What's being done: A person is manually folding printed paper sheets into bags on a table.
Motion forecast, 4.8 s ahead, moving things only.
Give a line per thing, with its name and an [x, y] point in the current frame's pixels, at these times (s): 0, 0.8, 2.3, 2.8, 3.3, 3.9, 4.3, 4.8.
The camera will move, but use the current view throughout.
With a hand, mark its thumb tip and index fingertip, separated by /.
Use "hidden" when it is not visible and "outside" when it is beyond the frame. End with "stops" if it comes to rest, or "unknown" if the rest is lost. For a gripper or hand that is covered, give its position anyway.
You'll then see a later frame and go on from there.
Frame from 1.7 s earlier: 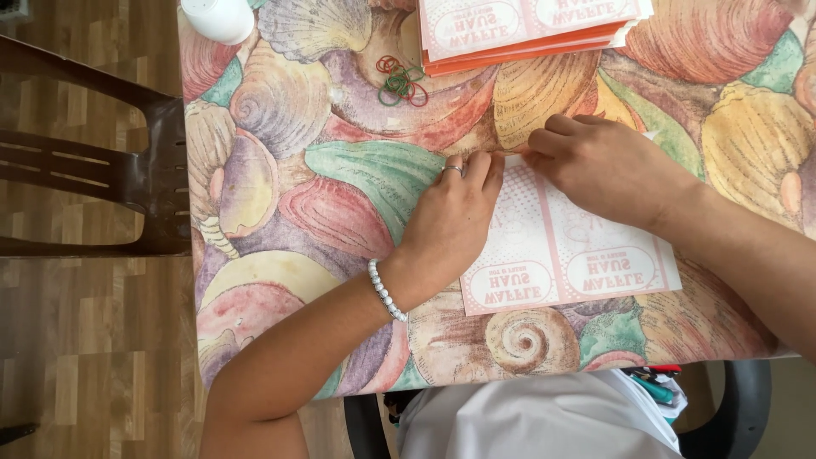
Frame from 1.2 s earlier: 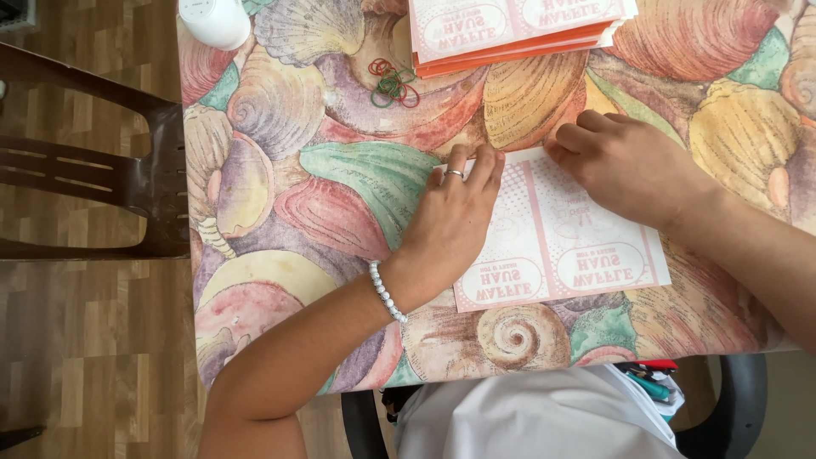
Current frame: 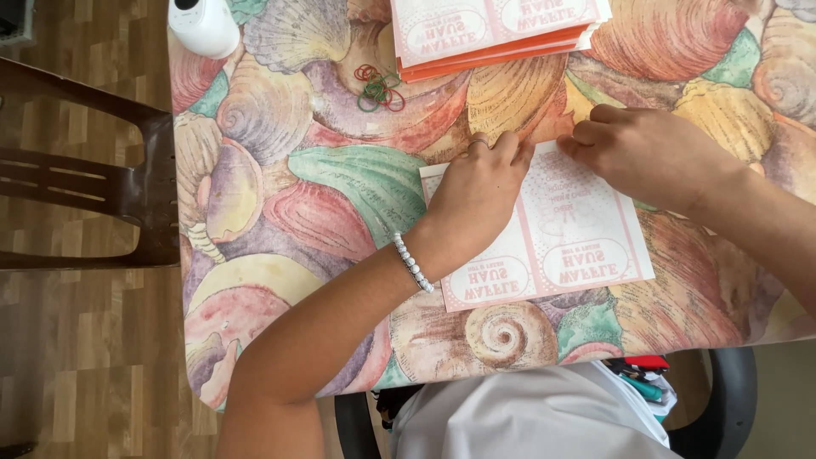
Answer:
Waffle Haus printed paper sheet: [528, 222] [527, 223] [524, 222] [537, 206] [531, 104] [505, 190] [498, 235] [499, 232]
left hand: [500, 172]/[529, 142] [506, 170]/[535, 143] [538, 188]/[520, 130] [531, 164]/[523, 150] [437, 143]/[446, 120] [454, 212]/[451, 187] [415, 201]/[405, 179] [420, 206]/[405, 174]
right hand: [602, 150]/[571, 146] [611, 146]/[589, 147] [596, 137]/[585, 145] [697, 62]/[681, 49] outside [419, 85]/[427, 84] [423, 163]/[415, 155] [420, 165]/[415, 156]

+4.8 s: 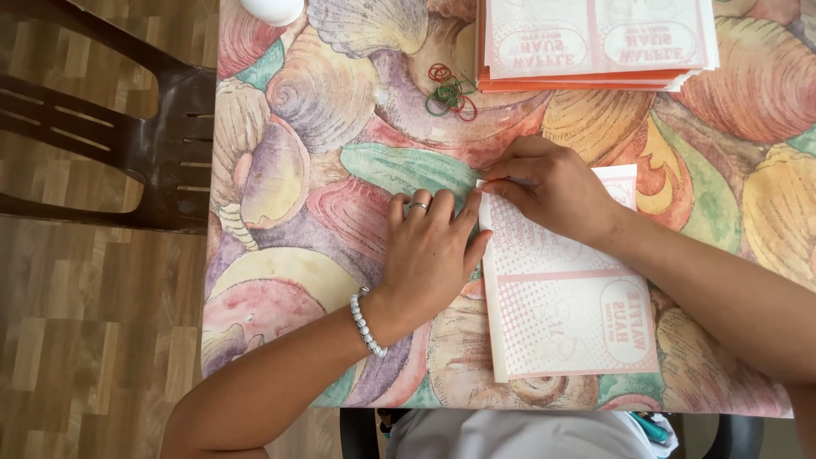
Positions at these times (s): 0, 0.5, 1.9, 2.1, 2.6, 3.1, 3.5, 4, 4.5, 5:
Waffle Haus printed paper sheet: [569, 274] [573, 278] [571, 279] [572, 280] [574, 276] [574, 277] [573, 279] [569, 277] [571, 278] [587, 238]
left hand: [490, 233]/[477, 195] [491, 233]/[485, 182] [488, 235]/[512, 191] [492, 234]/[514, 190] [503, 221]/[526, 191] [523, 222]/[529, 206] [514, 214]/[556, 186] [518, 214]/[557, 190] [510, 210]/[526, 199] [541, 187]/[525, 178]
right hand: [489, 186]/[485, 176] [502, 198]/[500, 199] [547, 205]/[542, 199] [584, 205]/[555, 189] [580, 201]/[542, 189] [619, 200]/[603, 201] [623, 201]/[581, 188] [664, 205]/[656, 215] [626, 201]/[615, 209] [655, 228]/[676, 124]

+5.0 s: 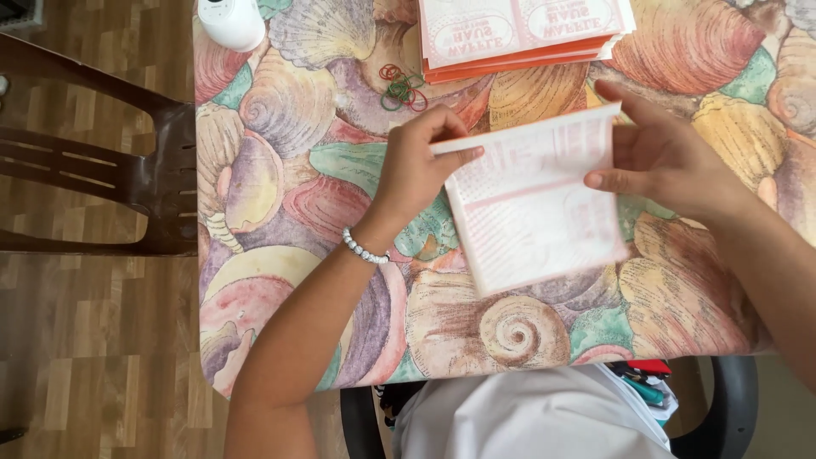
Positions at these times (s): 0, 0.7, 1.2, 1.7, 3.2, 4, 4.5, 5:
Waffle Haus printed paper sheet: [533, 198] [575, 164] [581, 171] [542, 206] [553, 189] [486, 229] [481, 220] [538, 184]
left hand: [485, 157]/[466, 149] [479, 153]/[485, 146] [482, 154]/[478, 132] [507, 163]/[522, 132] [498, 170]/[500, 150] [494, 168]/[501, 161] [474, 157]/[477, 150] [487, 168]/[488, 155]
right hand: [593, 180]/[597, 83] [629, 150]/[625, 129] [649, 136]/[639, 134] [532, 190]/[531, 76] [603, 187]/[654, 115] [533, 307]/[523, 266] [541, 259]/[555, 239] [580, 177]/[592, 153]

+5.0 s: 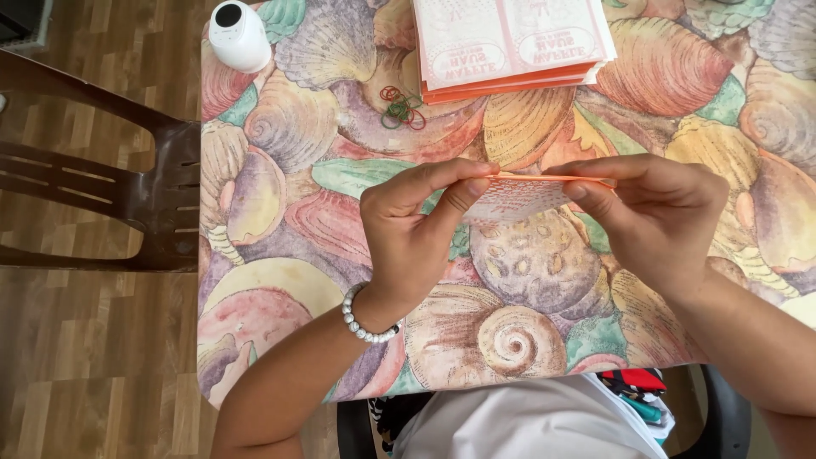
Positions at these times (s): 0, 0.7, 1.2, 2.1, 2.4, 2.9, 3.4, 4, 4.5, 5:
Waffle Haus printed paper sheet: [529, 195] [530, 205] [510, 222] [536, 200] [539, 196] [540, 214] [547, 224] [525, 196] [547, 192] [549, 190]
left hand: [482, 179]/[483, 167] [480, 174]/[489, 167] [475, 180]/[483, 177] [477, 180]/[483, 174] [475, 180]/[483, 173] [485, 187]/[490, 180] [485, 182]/[487, 175] [466, 179]/[468, 172] [463, 184]/[477, 173] [491, 226]/[496, 178]
right hand: [568, 189]/[578, 167] [599, 177]/[617, 174] [567, 254]/[567, 215] [608, 180]/[613, 166] [612, 185]/[621, 180] [631, 190]/[643, 180] [626, 175]/[644, 153] [468, 198]/[485, 189] [503, 236]/[508, 236] [537, 240]/[535, 232]

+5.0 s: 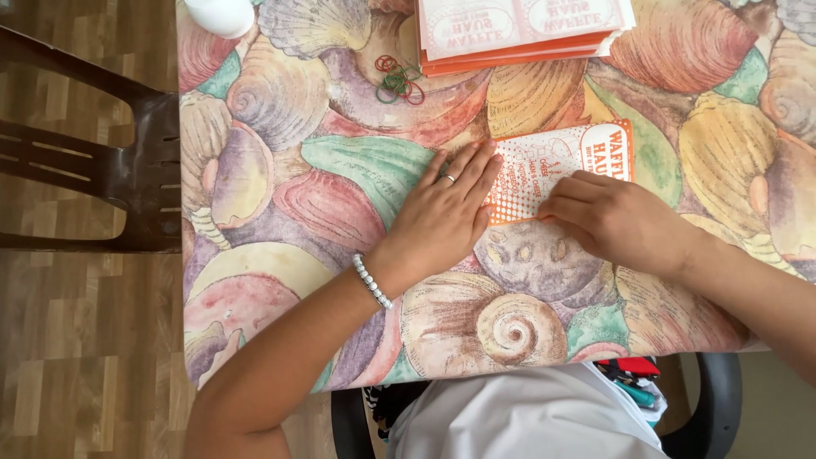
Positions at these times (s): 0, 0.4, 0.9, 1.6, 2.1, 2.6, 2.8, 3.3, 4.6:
left hand: [495, 210]/[502, 158] [500, 214]/[501, 155] [500, 214]/[503, 152] [499, 217]/[501, 154] [500, 217]/[501, 153] [496, 220]/[499, 156] [496, 219]/[500, 155] [498, 218]/[499, 157] [496, 146]/[489, 148]
right hand: [544, 226]/[542, 217] [572, 219]/[566, 210] [579, 213]/[584, 208] [611, 211]/[601, 209] [572, 199]/[562, 175] [607, 131]/[616, 155] [625, 144]/[625, 156] [598, 198]/[575, 180] [589, 134]/[585, 103]

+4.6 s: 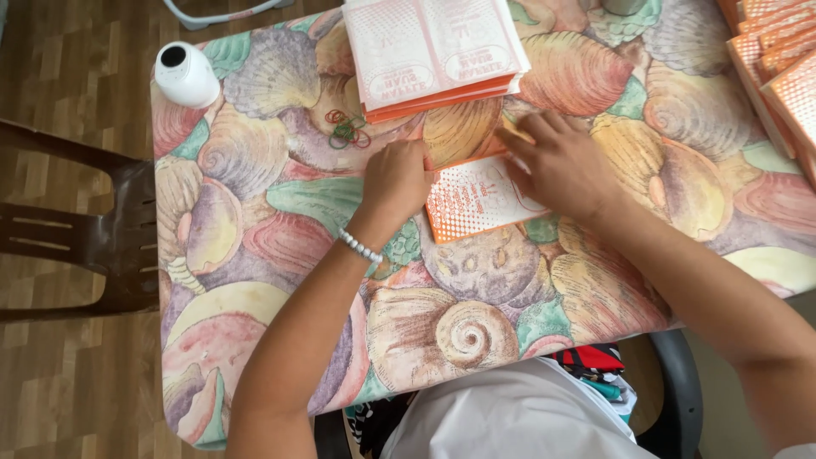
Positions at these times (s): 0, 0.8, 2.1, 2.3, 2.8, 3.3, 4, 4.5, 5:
thin bunch of printed paper sheets: [431, 46] [431, 46] [404, 39] [406, 43] [403, 43] [407, 45] [404, 50] [380, 68] [385, 75]
left hand: [433, 175]/[428, 177] [410, 115]/[391, 64] [379, 82]/[377, 78] [380, 80]/[365, 52] [386, 86]/[348, 61] [379, 82]/[375, 80] [371, 76]/[347, 48] [342, 72]/[347, 80] [336, 71]/[336, 61]

